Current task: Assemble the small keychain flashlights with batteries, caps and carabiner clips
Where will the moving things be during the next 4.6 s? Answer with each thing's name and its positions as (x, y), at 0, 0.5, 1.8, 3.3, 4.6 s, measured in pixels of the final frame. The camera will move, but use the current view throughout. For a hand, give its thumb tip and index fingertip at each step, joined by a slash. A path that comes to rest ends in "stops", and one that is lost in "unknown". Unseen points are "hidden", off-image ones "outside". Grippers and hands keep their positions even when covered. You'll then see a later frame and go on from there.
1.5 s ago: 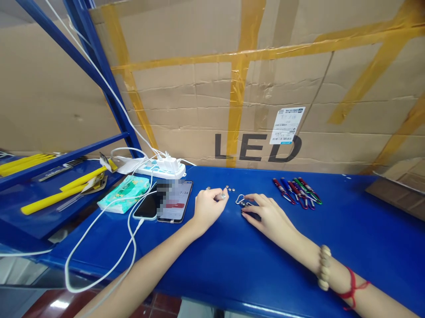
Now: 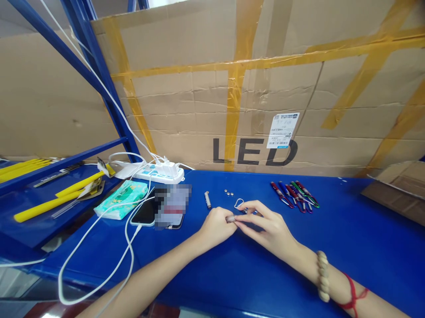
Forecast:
silver flashlight body: (230, 219) (233, 221) (232, 218) (215, 200) (219, 203)
left hand: (230, 224)/(225, 225) (234, 226)/(227, 230) (240, 221)/(229, 226) (224, 198)/(214, 207) (230, 201)/(218, 210)
right hand: (242, 221)/(236, 220) (239, 223)/(237, 224) (240, 218)/(241, 212) (234, 212)/(227, 198) (234, 217)/(231, 206)

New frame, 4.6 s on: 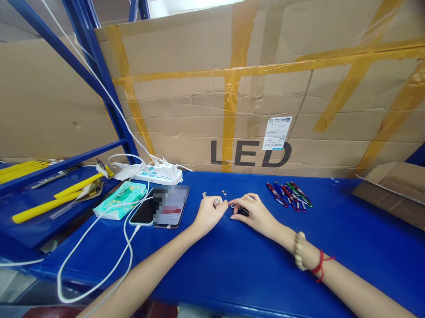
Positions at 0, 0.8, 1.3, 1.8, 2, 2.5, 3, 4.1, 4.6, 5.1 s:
silver flashlight body: (216, 202) (217, 203) (219, 206) (223, 211) (222, 210) (222, 210) (221, 206) (221, 207) (223, 209) (222, 200)
left hand: (227, 201)/(215, 209) (228, 201)/(215, 209) (227, 204)/(216, 212) (226, 213)/(221, 219) (225, 213)/(220, 218) (225, 214)/(222, 218) (228, 206)/(217, 212) (229, 206)/(218, 213) (232, 208)/(220, 214) (231, 208)/(224, 207)
right hand: (231, 217)/(228, 206) (231, 211)/(233, 210) (240, 206)/(231, 203) (235, 214)/(225, 212) (235, 215)/(225, 212) (234, 214)/(227, 212) (239, 211)/(241, 202) (239, 210)/(238, 210) (234, 211)/(238, 210) (236, 205)/(237, 207)

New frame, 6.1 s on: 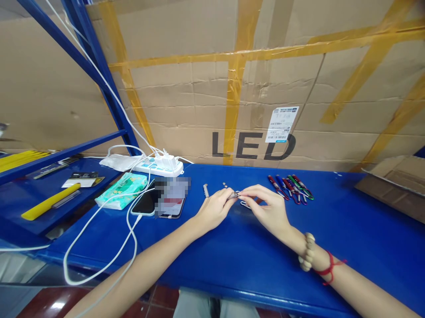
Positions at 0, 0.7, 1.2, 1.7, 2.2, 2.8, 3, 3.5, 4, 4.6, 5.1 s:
silver flashlight body: (231, 195) (232, 198) (236, 202) (235, 205) (236, 202) (220, 186) (223, 188) (227, 192) (221, 186) (204, 176) (195, 172)
flashlight end cap with ring: (237, 194) (238, 196) (241, 200) (241, 203) (241, 201) (222, 180) (226, 185) (231, 189) (224, 182) (206, 169) (195, 166)
left hand: (235, 196)/(235, 203) (235, 199)/(238, 202) (239, 203)/(241, 209) (237, 206)/(239, 210) (237, 203)/(241, 202) (223, 184)/(222, 195) (227, 189)/(226, 199) (231, 194)/(231, 201) (226, 186)/(226, 195) (208, 172)/(212, 182) (197, 165)/(204, 176)
right hand: (243, 195)/(239, 198) (240, 195)/(241, 197) (246, 198)/(244, 202) (243, 203)/(246, 213) (242, 201)/(249, 215) (245, 204)/(246, 200) (246, 205)/(244, 203) (247, 204)/(243, 203) (246, 204)/(242, 202) (244, 198)/(237, 198) (239, 204)/(233, 196)

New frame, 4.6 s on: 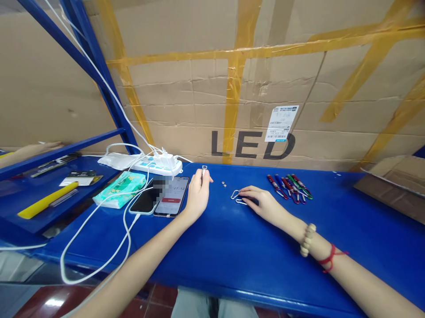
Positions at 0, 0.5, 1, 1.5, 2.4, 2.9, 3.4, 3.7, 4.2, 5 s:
silver flashlight body: (203, 175) (194, 171) (194, 171) (201, 173) (222, 191) (221, 191) (221, 190) (223, 194) stops
silver carabiner clip: (242, 201) (242, 200) (242, 200) (242, 202) (237, 204) (241, 196) (235, 199) (233, 207) stops
flashlight end cap with ring: (205, 168) (194, 164) (194, 164) (202, 166) (225, 182) (223, 181) (225, 182) (226, 185) (227, 186) (230, 186)
left hand: (206, 171)/(211, 181) (196, 164)/(203, 175) (196, 165)/(203, 176) (206, 169)/(209, 181) (238, 197)/(225, 196) (238, 193)/(225, 195) (233, 194)/(224, 198) (234, 197)/(227, 200) stops
right hand: (243, 197)/(236, 197) (238, 203)/(232, 195) (237, 203)/(235, 187) (242, 201)/(241, 205) (239, 205)/(236, 206) (237, 201)/(241, 194) (237, 202)/(230, 195) (235, 211)/(232, 209) (234, 212)/(232, 207) (234, 207)/(236, 214)

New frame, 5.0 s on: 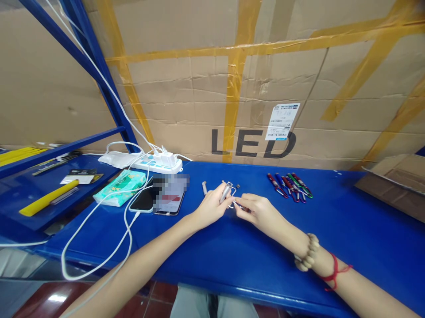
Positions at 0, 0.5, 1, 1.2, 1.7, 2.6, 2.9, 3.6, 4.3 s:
silver flashlight body: (225, 193) (229, 199) (229, 199) (229, 197) (226, 195) (224, 191) (226, 196) (242, 182) (259, 182)
silver carabiner clip: (235, 204) (242, 190) (239, 192) (239, 192) (236, 191) (240, 186) (241, 191) hidden hidden
flashlight end cap with ring: (230, 185) (235, 196) (236, 196) (236, 195) (232, 192) (234, 187) (238, 194) hidden hidden
left hand: (235, 197)/(226, 199) (236, 200)/(231, 208) (238, 201)/(235, 209) (237, 199)/(232, 207) (234, 196)/(237, 202) (232, 189)/(234, 190) (235, 196)/(233, 193) (227, 190)/(225, 184) (212, 186)/(213, 183)
right hand: (234, 205)/(236, 212) (246, 192)/(241, 192) (242, 197)/(236, 194) (242, 197)/(236, 193) (243, 196)/(233, 190) (248, 188)/(238, 182) (243, 192)/(235, 184) (253, 183)/(247, 182) (266, 190)/(265, 189)

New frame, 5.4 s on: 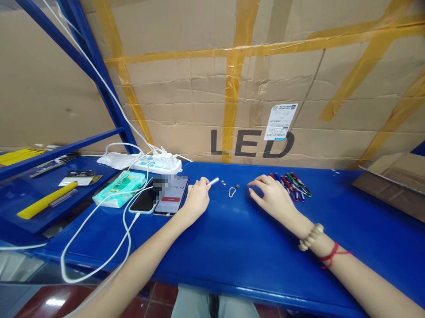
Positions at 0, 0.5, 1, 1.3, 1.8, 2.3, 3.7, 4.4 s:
silver flashlight body: (212, 183) (222, 186) (240, 200) (230, 185) (219, 189) (223, 207) (211, 186) (213, 189)
small button battery: hidden hidden (237, 205) (237, 204) (237, 203) (224, 206) hidden hidden
left hand: (208, 185)/(210, 186) (218, 189)/(220, 190) (237, 202)/(239, 206) (230, 189)/(232, 191) (224, 192)/(225, 191) (230, 208)/(221, 216) (217, 183)/(213, 197) (220, 186)/(216, 200)
right hand: (252, 188)/(249, 186) (252, 188)/(249, 186) (247, 192)/(244, 191) (241, 199)/(237, 198) (238, 202)/(238, 203) (234, 208)/(226, 204) (229, 202)/(228, 186) (225, 211)/(221, 186)

